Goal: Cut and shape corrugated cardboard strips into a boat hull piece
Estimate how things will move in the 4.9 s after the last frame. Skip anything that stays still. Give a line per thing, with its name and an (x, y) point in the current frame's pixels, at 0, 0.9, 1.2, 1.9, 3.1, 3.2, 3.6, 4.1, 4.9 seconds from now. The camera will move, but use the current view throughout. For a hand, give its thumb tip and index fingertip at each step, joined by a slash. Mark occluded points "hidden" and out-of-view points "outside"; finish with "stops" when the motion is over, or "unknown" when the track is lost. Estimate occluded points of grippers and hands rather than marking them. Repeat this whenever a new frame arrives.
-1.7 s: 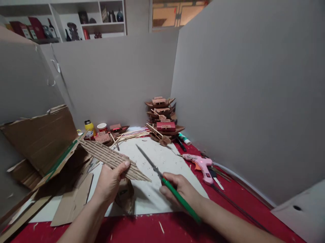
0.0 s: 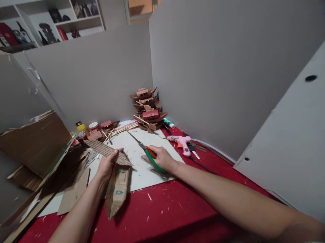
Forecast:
green-handled scissors: (146, 151) (146, 153) (147, 151) (154, 148) (153, 149) (151, 148) (150, 151) (148, 156) (149, 158)
pointed corrugated cardboard strip: hidden (112, 154) (104, 150) (137, 147) (131, 159) (130, 158) (132, 156) (131, 158) (130, 161)
right hand: (143, 157)/(150, 158) (143, 160)/(151, 159) (142, 157)/(151, 158) (144, 155)/(149, 153) (143, 155)/(150, 155) (144, 154)/(150, 155) (145, 158)/(148, 158) (144, 165)/(148, 165) (143, 166)/(152, 167)

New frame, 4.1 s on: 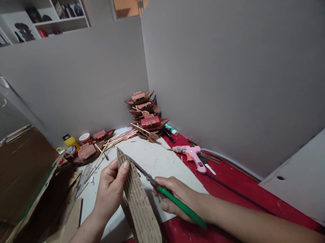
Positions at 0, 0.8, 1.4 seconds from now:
pointed corrugated cardboard strip: (138, 200) (137, 206) (145, 207)
left hand: (129, 163)/(134, 162) (129, 163)/(135, 169) (135, 165)/(143, 171)

